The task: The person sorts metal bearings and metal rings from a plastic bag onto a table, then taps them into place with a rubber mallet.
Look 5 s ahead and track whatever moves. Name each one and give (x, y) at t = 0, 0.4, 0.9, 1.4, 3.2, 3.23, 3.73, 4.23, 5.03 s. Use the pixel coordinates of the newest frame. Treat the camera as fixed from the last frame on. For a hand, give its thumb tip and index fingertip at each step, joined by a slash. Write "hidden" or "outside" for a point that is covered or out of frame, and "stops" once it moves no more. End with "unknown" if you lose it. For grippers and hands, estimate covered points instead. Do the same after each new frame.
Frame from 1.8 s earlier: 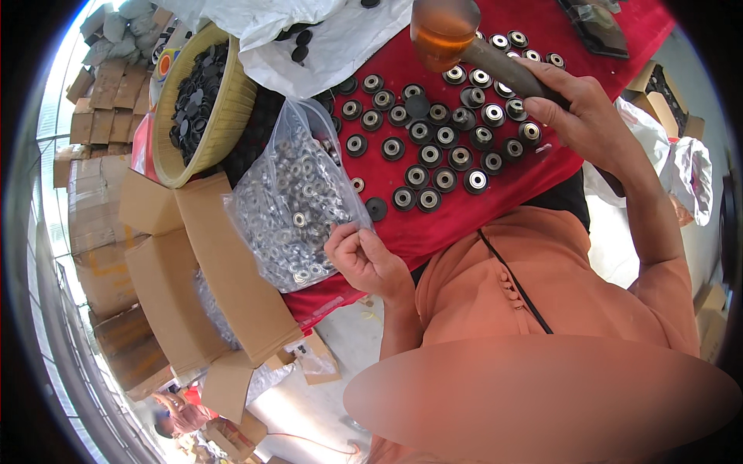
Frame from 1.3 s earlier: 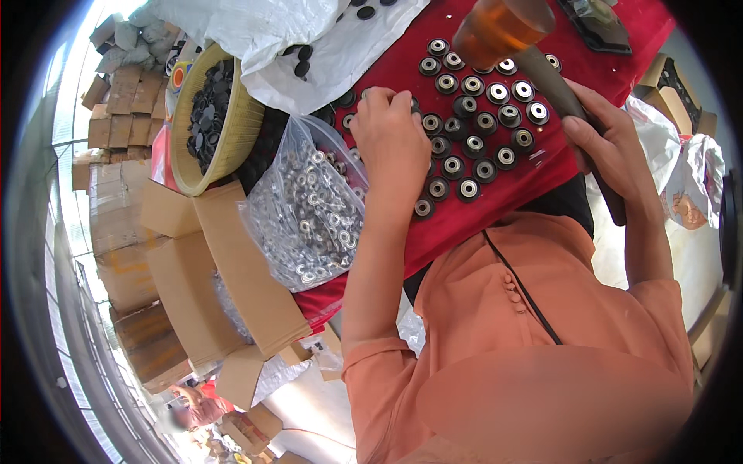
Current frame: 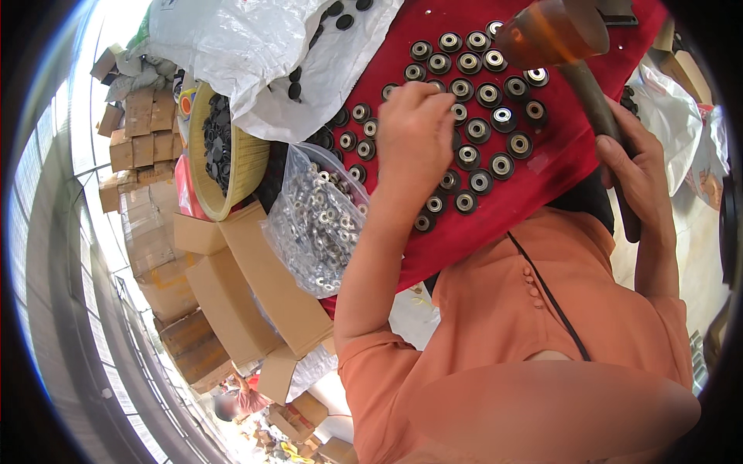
amber-headed rubber mallet: (574, 70) (564, 85) (529, 99) (462, 98) (525, 100) (525, 102) (519, 112) (515, 113) (445, 118)
metal bearing in black ring: (420, 138) (420, 138) (420, 138) (420, 138) (456, 125) (456, 126) (462, 123) (452, 121) (452, 121)
left hand: (445, 111)/(445, 99) (454, 116)/(451, 105) (450, 118)/(441, 107) (438, 222)/(427, 213) (453, 145)/(441, 130) (453, 146)/(441, 131) (457, 143)/(442, 135) (457, 144)/(431, 134) (465, 223)/(440, 205)
right hand: (598, 139)/(592, 99) (588, 153)/(582, 107) (565, 159)/(557, 105) (524, 143)/(499, 87) (561, 169)/(555, 108) (561, 169)/(555, 109) (554, 176)/(547, 116) (553, 175)/(546, 120) (500, 153)/(473, 102)

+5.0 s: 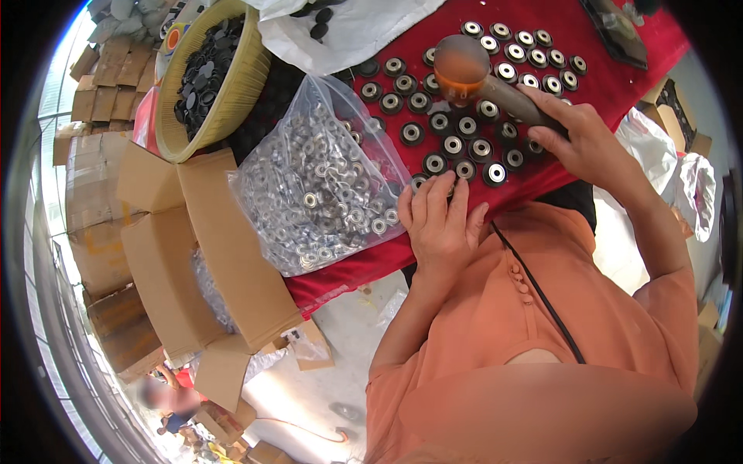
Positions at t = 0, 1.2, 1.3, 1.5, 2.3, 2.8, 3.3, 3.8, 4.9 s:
amber-headed rubber mallet: (492, 89) (494, 102) (498, 104) (490, 142) (522, 145) (541, 130) (563, 135) (563, 135) (555, 137)
left hand: (479, 202)/(459, 178) (468, 202)/(459, 184) (467, 203)/(457, 186) (464, 203)/(456, 188) (450, 215)/(448, 205) (469, 176)/(461, 164) (475, 168)/(467, 149) (474, 170)/(467, 152) (515, 206)/(478, 157)
right hand: (537, 132)/(523, 82) (541, 155)/(527, 110) (544, 162)/(529, 112) (537, 180)/(521, 129) (562, 191)/(553, 138) (570, 190)/(564, 133) (585, 188)/(581, 138) (585, 188)/(580, 138) (577, 191)/(573, 140)

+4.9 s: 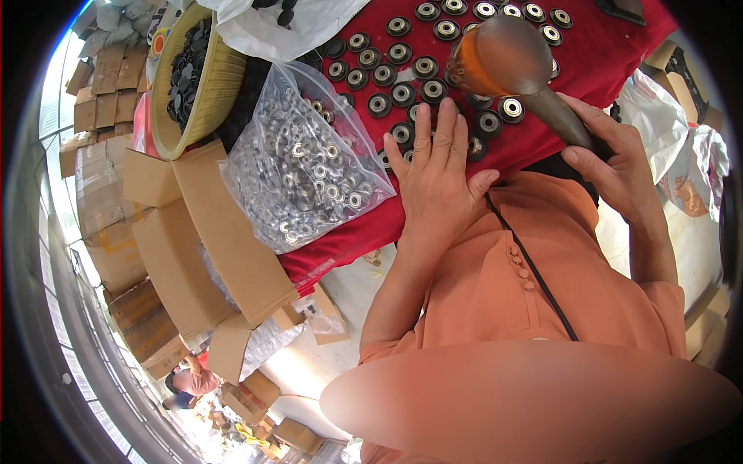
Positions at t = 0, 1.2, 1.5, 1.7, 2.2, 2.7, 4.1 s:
amber-headed rubber mallet: (535, 95) (461, 113) (448, 143) (442, 130) (471, 96) (514, 103) (579, 55)
left hand: (500, 172)/(457, 122) (419, 194)/(404, 178) (391, 195)/(385, 185) (385, 196)/(382, 191) (376, 195)/(366, 189) (452, 180)/(427, 158) (522, 134)/(491, 83)
right hand: (565, 154)/(558, 98) (522, 162)/(492, 104) (511, 180)/(475, 127) (497, 180)/(458, 113) (521, 151)/(492, 81) (564, 150)/(546, 91) (606, 115)/(601, 65)

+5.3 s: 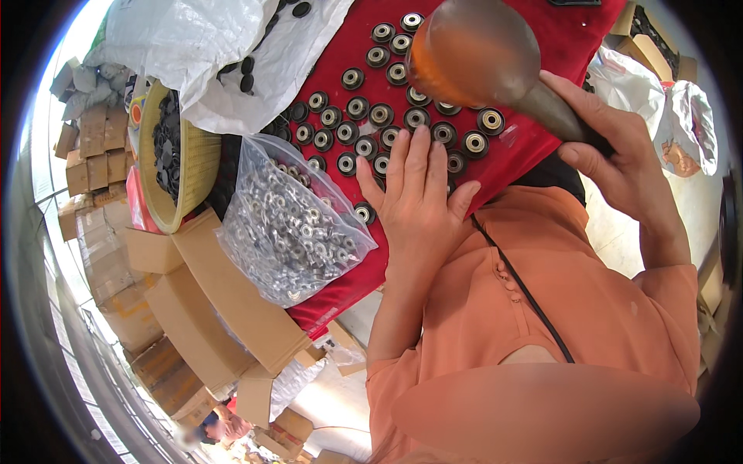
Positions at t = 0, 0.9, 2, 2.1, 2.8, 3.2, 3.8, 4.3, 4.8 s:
amber-headed rubber mallet: (525, 93) (549, 77) (559, 74) (571, 73) (550, 128) (550, 148) (496, 150) (512, 164) (507, 171)
left hand: (473, 179)/(438, 147) (534, 173)/(506, 117) (517, 189)/(495, 152) (517, 189)/(494, 152) (504, 197)/(482, 164) (477, 209)/(465, 185) (454, 217)/(449, 201) (454, 217)/(444, 200) (460, 215)/(452, 196)
right hand: (555, 151)/(542, 74) (581, 138)/(573, 84) (591, 136)/(580, 78) (601, 139)/(591, 81) (589, 178)/(581, 120) (578, 198)/(567, 139) (549, 198)/(530, 144) (544, 230)/(531, 161) (540, 221)/(527, 157)

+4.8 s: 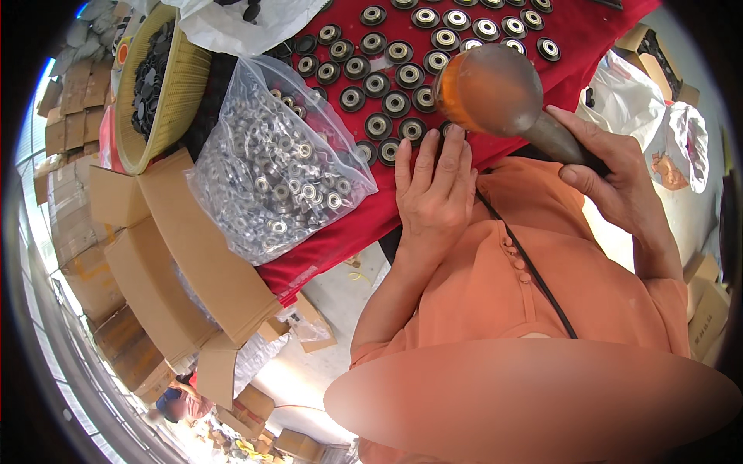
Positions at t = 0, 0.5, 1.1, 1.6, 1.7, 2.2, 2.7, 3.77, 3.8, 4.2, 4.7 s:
amber-headed rubber mallet: (531, 121) (497, 129) (511, 62) (519, 51) (525, 58) (454, 132) (385, 133) (576, 14) (574, 19) outside outside
left hand: (466, 170)/(462, 147) (420, 192)/(415, 179) (420, 187)/(409, 173) (416, 181)/(407, 167) (408, 182)/(398, 167) (387, 182)/(380, 172) (377, 194)/(376, 192) (413, 156)/(365, 130) (413, 156)/(366, 130) (408, 159)/(363, 131) (416, 160)/(368, 129)
right hand: (561, 176)/(552, 110) (547, 181)/(531, 117) (559, 137)/(545, 74) (564, 118)/(551, 70) (565, 126)/(551, 78) (515, 174)/(492, 109) (469, 165)/(445, 110) (621, 78)/(604, 36) (619, 79)/(602, 38) outside outside

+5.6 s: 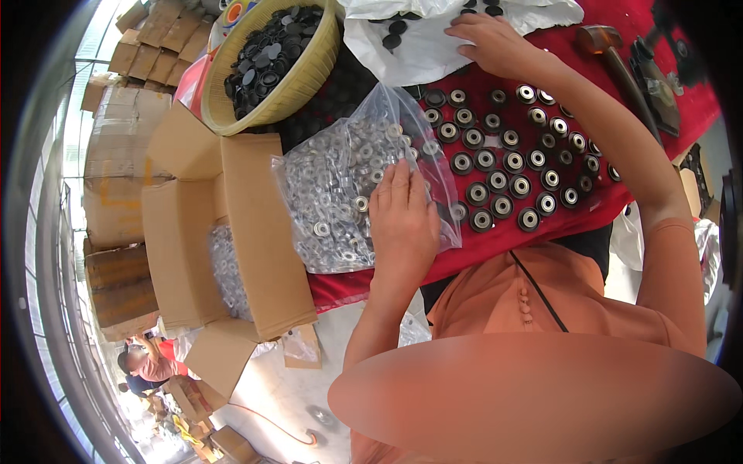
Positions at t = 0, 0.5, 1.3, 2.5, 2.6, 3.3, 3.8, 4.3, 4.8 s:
black plastic cap: hidden hidden (506, 48) (534, 67) (530, 77) stops
black plastic cap: hidden hidden (442, 36) (472, 85) (483, 92) (479, 96) (538, 63) (548, 92) (548, 90)
left hand: (426, 207)/(416, 172) (444, 111)/(435, 74) (459, 59)/(450, 43) (481, 90)/(473, 84) (489, 96)/(482, 89) (495, 101)/(491, 75) (530, 58)/(526, 51) (489, 70)/(480, 57) (489, 40)/(490, 27)
right hand: (459, 45)/(450, 29) (455, 25)/(453, 14) (511, 55)/(497, 38) (537, 76)/(529, 58) (534, 85)/(525, 65) (534, 87)/(525, 65) (544, 78)/(534, 48) (559, 99)/(548, 80) (542, 42)/(543, 37)

